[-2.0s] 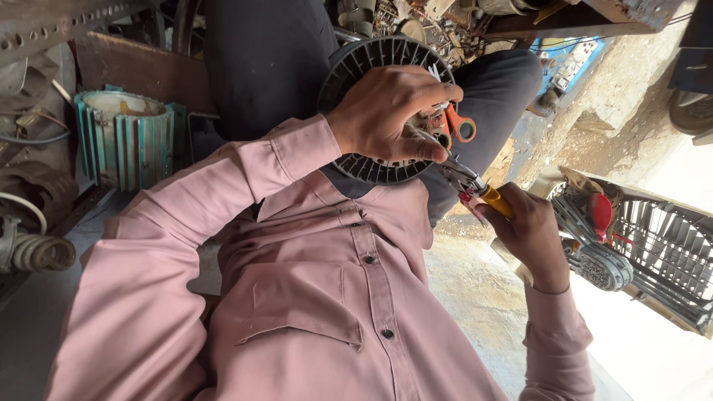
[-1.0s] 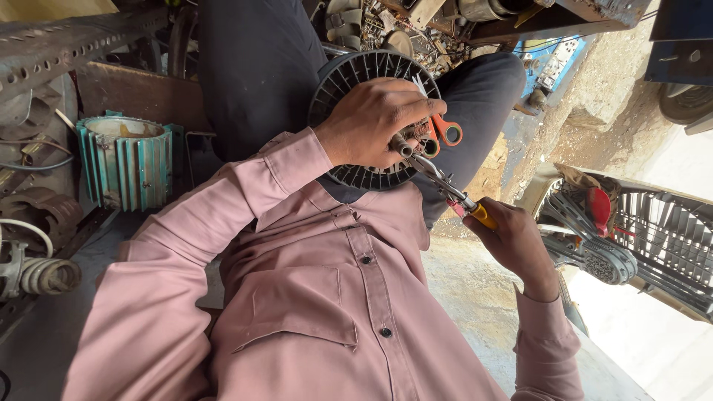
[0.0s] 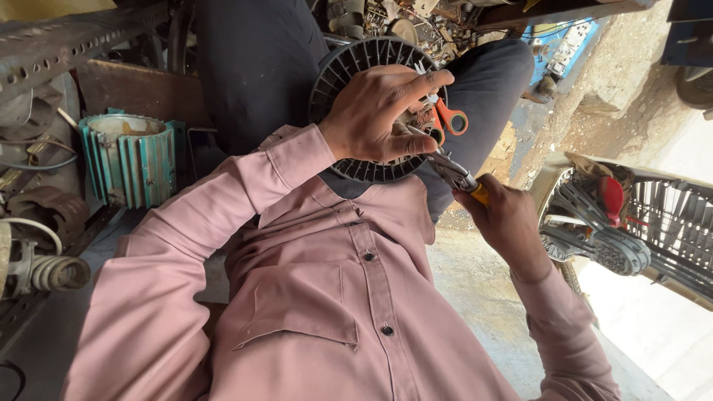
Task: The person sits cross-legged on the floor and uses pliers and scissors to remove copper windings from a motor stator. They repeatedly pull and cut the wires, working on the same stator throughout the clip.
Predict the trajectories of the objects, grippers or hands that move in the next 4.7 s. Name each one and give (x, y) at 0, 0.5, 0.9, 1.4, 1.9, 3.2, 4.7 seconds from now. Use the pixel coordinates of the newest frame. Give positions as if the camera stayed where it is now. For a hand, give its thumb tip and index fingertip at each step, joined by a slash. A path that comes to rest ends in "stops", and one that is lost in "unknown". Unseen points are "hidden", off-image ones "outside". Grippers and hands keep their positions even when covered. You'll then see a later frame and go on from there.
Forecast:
yellow and red handled cutting pliers: (465, 180) (455, 178) (451, 188) (449, 190) (446, 187) (443, 184) (436, 182)
left hand: (432, 152)/(447, 78) (433, 147)/(438, 92) (429, 147)/(436, 94) (427, 145)/(434, 90) (429, 146)/(428, 99) (423, 148)/(427, 100) (420, 143)/(427, 96)
right hand: (455, 196)/(471, 194) (451, 204)/(439, 190) (448, 210)/(447, 201) (447, 208)/(449, 202) (432, 216)/(435, 207) (439, 207)/(424, 198) (426, 203)/(421, 197)

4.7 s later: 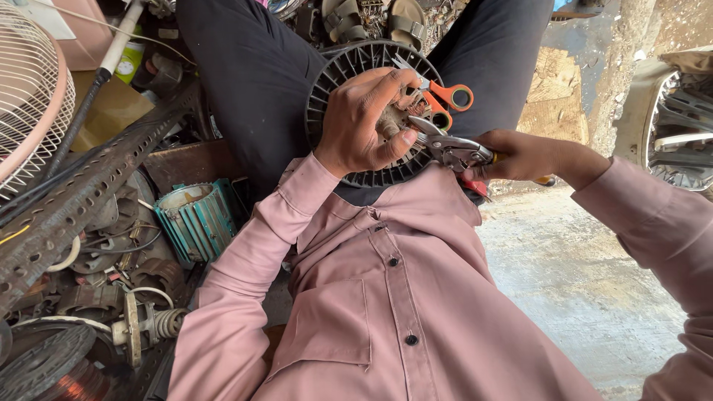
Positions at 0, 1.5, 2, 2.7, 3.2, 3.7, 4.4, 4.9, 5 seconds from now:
yellow and red handled cutting pliers: (472, 155) (469, 156) (469, 162) (460, 160) (451, 160) (508, 164) outside outside outside
left hand: (417, 132)/(415, 79) (414, 130)/(415, 77) (412, 129)/(413, 79) (410, 128)/(409, 79) (408, 140)/(406, 85) (405, 138)/(400, 91) (406, 131)/(403, 87) (408, 134)/(405, 92) (408, 135)/(406, 92)
right hand: (466, 180)/(462, 175) (459, 180)/(459, 182) (449, 182)/(455, 169) (453, 192)/(456, 148) (450, 216)/(452, 160) (498, 221)/(488, 173) outside outside (501, 27)/(513, 24)

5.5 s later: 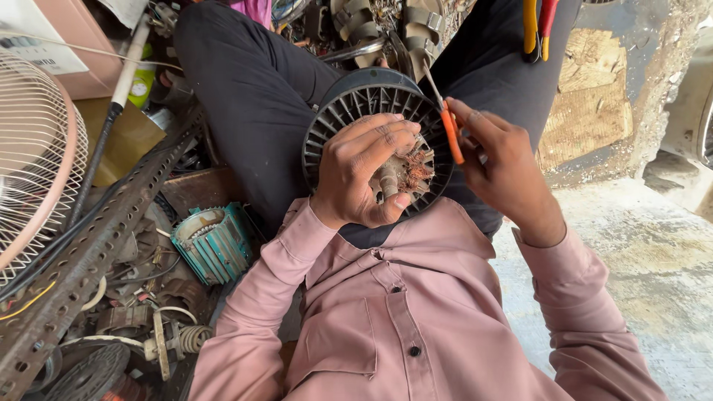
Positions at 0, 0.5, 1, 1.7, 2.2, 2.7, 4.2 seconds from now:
orange-handled scissors: (448, 120) (454, 146) (463, 213) (459, 204) (466, 202) (458, 207) (439, 201)
right hand: (469, 144)/(451, 102) (467, 184)/(461, 139) (482, 245)/(461, 221) (500, 215)/(455, 212) (505, 217)/(463, 208) (491, 230)/(455, 229) (473, 215)/(438, 223)

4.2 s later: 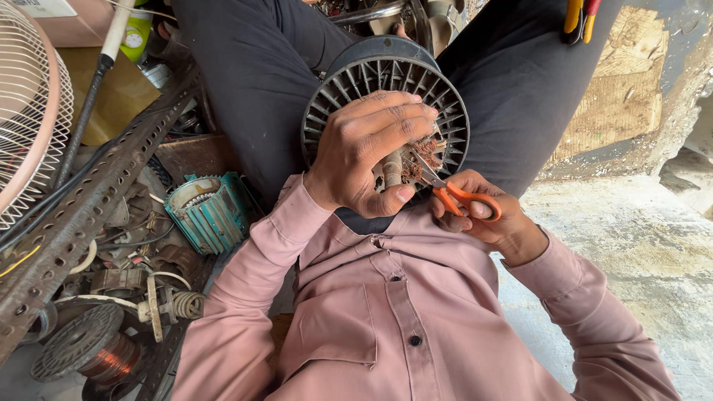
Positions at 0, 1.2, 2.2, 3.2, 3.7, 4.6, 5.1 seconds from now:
orange-handled scissors: (447, 189) (438, 199) (440, 197) (445, 197) (442, 194) (478, 174) (462, 149)
left hand: (415, 192)/(426, 126) (414, 192)/(425, 126) (414, 191)/(426, 126) (414, 193)/(426, 124) (413, 191)/(427, 124) (418, 190)/(432, 117) (444, 170)/(419, 82)
right hand: (481, 207)/(443, 211) (445, 235)/(434, 213) (450, 233)/(432, 216) (453, 229)/(436, 211) (463, 223)/(437, 216) (475, 206)/(481, 181) (459, 171)/(477, 149)

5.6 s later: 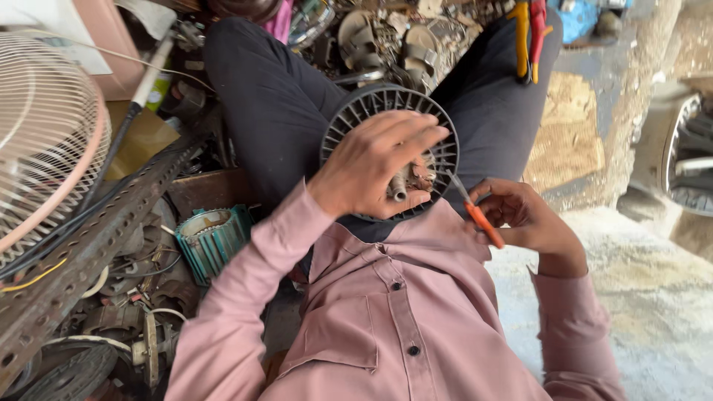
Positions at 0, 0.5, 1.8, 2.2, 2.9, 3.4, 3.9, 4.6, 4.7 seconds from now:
yellow and red handled cutting pliers: (530, 25) (530, 25) outside (549, 41) (559, 119) (519, 196) (513, 195) (505, 202) (500, 196)
orange-handled scissors: (472, 208) (466, 168) outside outside outside outside hidden hidden hidden
motor stator with copper windings and shaft: (401, 174) (399, 167) (405, 158) (406, 144) (401, 143) (403, 151) stops
left hand: (428, 193)/(442, 126) (428, 179)/(426, 128) (439, 167)/(427, 120) (436, 152)/(426, 109) (431, 150)/(426, 108) (427, 180)/(431, 106) (432, 180)/(430, 108) stops
right hand: (479, 236)/(472, 208) (458, 194)/(466, 168) (502, 25)/outside (533, 66)/(529, 63) (568, 152)/(553, 135) (549, 215)/(545, 204) (545, 223)/(535, 191) (523, 215)/(516, 193) (521, 215)/(520, 198)

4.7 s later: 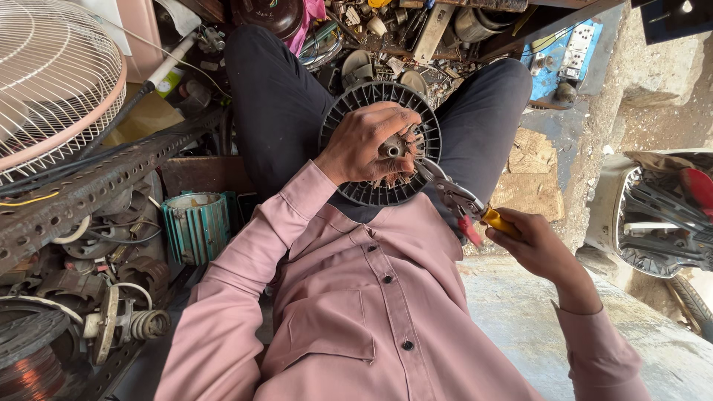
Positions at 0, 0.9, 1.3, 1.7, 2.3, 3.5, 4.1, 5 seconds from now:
yellow and red handled cutting pliers: (470, 208) (482, 179) (472, 190) (469, 203) (461, 218) (447, 224) (441, 219) (448, 221)
motor stator with copper windings and shaft: (393, 147) (394, 149) (395, 147) (402, 160) (396, 161) stops
left hand: (414, 172)/(416, 120) (406, 176)/(423, 124) (413, 176)/(436, 121) (428, 188)/(447, 123) (418, 182)/(424, 129) (412, 182)/(413, 138) (413, 179)/(412, 134) (412, 172)/(412, 145)
right hand: (487, 233)/(488, 219) (508, 189)/(506, 178) (489, 206)/(497, 194) (464, 221)/(469, 211) (453, 242)/(466, 243) (455, 251)/(441, 241) (436, 234)/(440, 227) (447, 250)/(441, 245)

